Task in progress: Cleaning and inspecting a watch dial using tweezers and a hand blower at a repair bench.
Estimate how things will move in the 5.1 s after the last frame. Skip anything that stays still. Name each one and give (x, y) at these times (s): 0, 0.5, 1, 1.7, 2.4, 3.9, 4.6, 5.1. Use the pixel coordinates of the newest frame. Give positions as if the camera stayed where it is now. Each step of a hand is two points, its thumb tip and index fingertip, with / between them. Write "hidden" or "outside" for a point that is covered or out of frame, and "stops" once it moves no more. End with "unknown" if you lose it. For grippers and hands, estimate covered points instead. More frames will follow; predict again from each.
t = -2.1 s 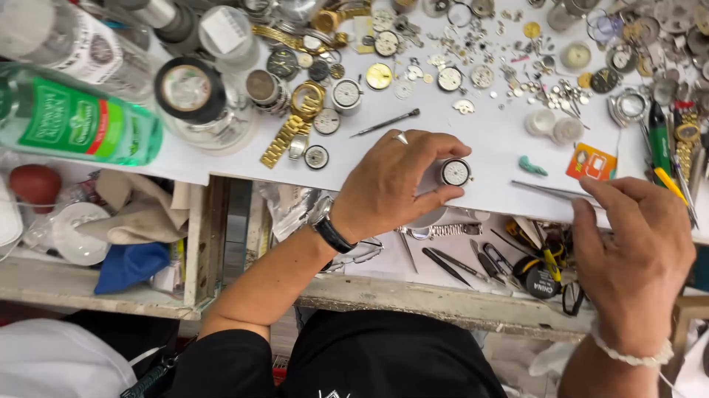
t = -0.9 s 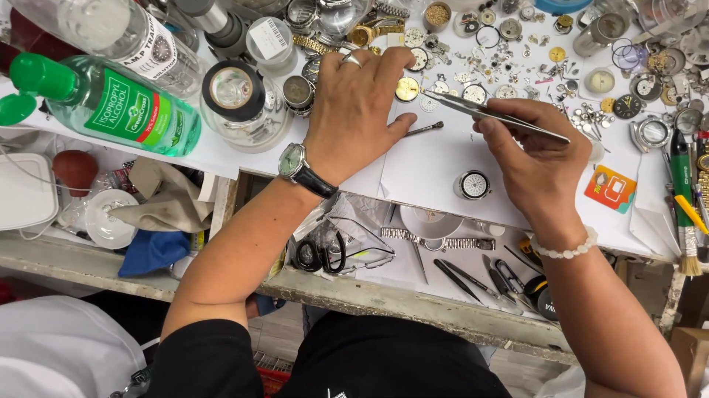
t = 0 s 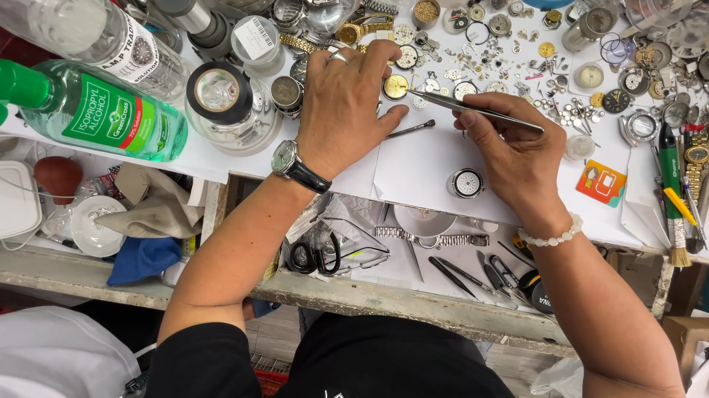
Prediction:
metal tweezers: (476, 111) (528, 151) (587, 184) (558, 204) (592, 207) stops
gold watch dial: (395, 86) (440, 114) (443, 135) (407, 179) (409, 240) (473, 277) (477, 280) (406, 205)
green rubber hand blower: hidden hidden hidden hidden hidden (570, 313) (585, 309) (529, 295)
left hand: (404, 110)/(394, 61) (416, 150)/(425, 59) (445, 157)/(474, 111) (416, 193)/(430, 149) (431, 261)/(440, 244) (466, 275)/(486, 263) (491, 299)/(498, 239) (415, 221)/(415, 195)
right hand: (465, 115)/(468, 100) (519, 153)/(524, 140) (605, 186)/(602, 177) (569, 219)/(578, 201) (566, 267)/(599, 243) (636, 319)/(578, 290) (654, 325)/(601, 281) (502, 287)/(525, 281)

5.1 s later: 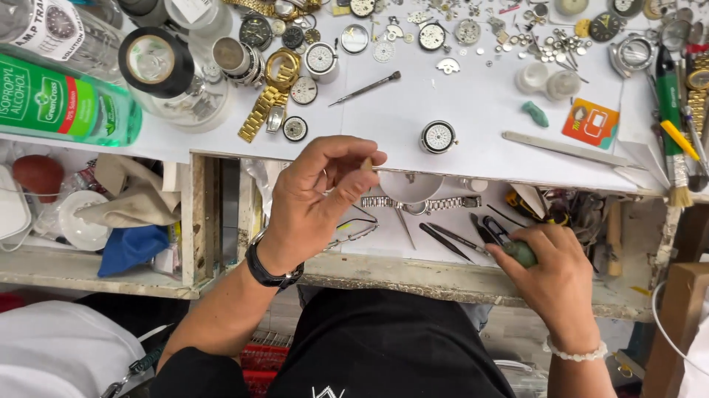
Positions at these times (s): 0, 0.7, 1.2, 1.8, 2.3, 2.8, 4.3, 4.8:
gold watch dial: (367, 166) (403, 137) (436, 127) stops
green rubber hand blower: (518, 253) (494, 253) stops
left hand: (371, 180)/(370, 152) (405, 157)/(409, 117) (443, 148)/(449, 94) (464, 151)/(448, 73) (450, 147)/(434, 59) (449, 148)/(436, 65) (425, 143)/(428, 66) (422, 137)/(424, 59)
right hand: (490, 248)/(514, 239) (489, 184)/(504, 176) (464, 142)/(467, 129) (464, 141)/(467, 133) (462, 140)/(467, 133) (463, 138)/(466, 134) (455, 143)/(460, 132) (454, 142)/(459, 136)

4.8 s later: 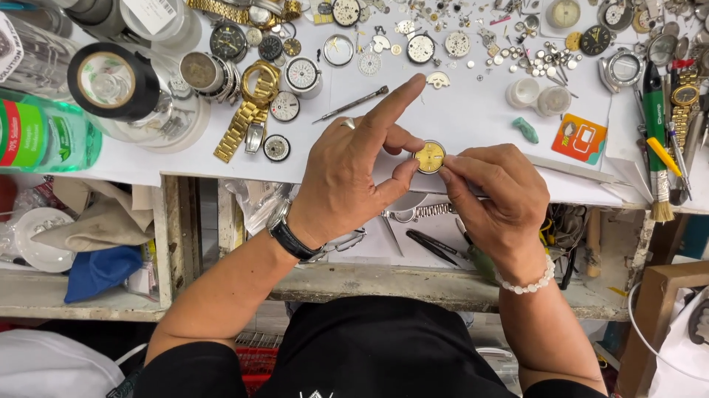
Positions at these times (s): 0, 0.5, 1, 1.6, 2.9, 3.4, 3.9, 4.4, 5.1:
gold watch dial: (429, 157) (430, 157) (430, 158) (429, 169) (426, 173) (425, 172) (425, 172) (426, 159) (427, 160)
watch movement with white day wheel: (430, 157) (431, 158) (430, 158) (430, 171) (425, 175) (424, 174) (424, 174) (425, 160) (426, 160)
left hand: (411, 160)/(414, 89) (436, 183)/(400, 72) (437, 179)/(417, 85) (439, 188)/(422, 98) (437, 187)/(428, 121) (436, 187)/(428, 123) (436, 187)/(430, 125) (437, 185)/(419, 89) (433, 180)/(423, 93)
right hand: (444, 167)/(449, 162) (443, 171)/(455, 159) (450, 164)/(452, 166) (445, 180)/(458, 165) (445, 178)/(447, 182) (445, 179)/(454, 176) (451, 177)/(448, 179) (446, 168)/(451, 170) (454, 169)/(452, 167)

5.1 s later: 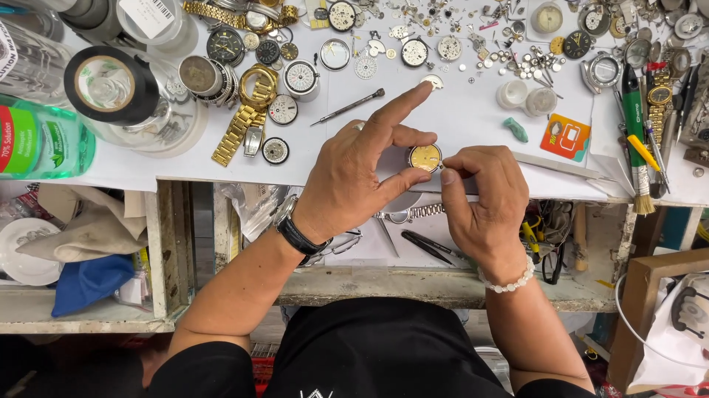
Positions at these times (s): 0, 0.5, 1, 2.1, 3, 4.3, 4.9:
left hand: (431, 178)/(422, 93) (431, 181)/(422, 104) (430, 179)/(424, 104) (431, 179)/(425, 110) (430, 180)/(425, 111) (431, 177)/(425, 109) (432, 177)/(420, 98)

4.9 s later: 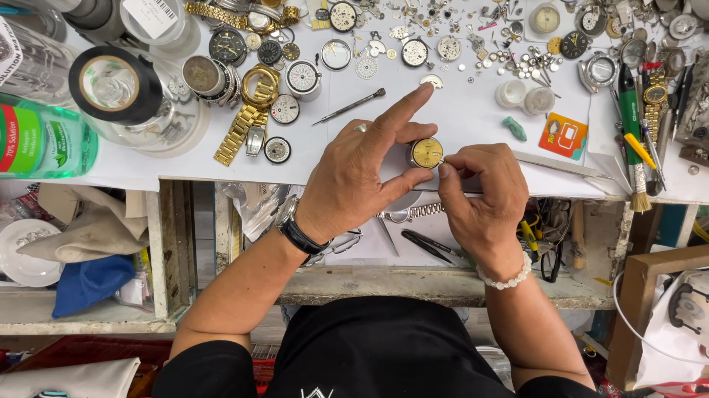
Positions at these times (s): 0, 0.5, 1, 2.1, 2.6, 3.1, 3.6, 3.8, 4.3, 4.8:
gold watch dial: (428, 153) (433, 168) (440, 213) (443, 234) (444, 233) (444, 232) (444, 230) stops
watch movement with white day wheel: (427, 153) (433, 168) (440, 213) (443, 234) (444, 233) (444, 232) (444, 230) stops
left hand: (433, 176)/(421, 97) (440, 178)/(421, 122) (453, 219)/(432, 176) (453, 244)/(437, 194) (455, 245)/(440, 193) (456, 241)/(441, 193) (455, 240)/(441, 189) stops
right hand: (448, 161)/(450, 166) (450, 175)/(451, 182) (464, 218)/(460, 215) (465, 239)/(459, 234) (467, 239)/(457, 236) (469, 234)/(457, 239) (469, 240)/(453, 231) (468, 232)/(454, 237) (473, 235)/(452, 226) (464, 229)/(482, 211)

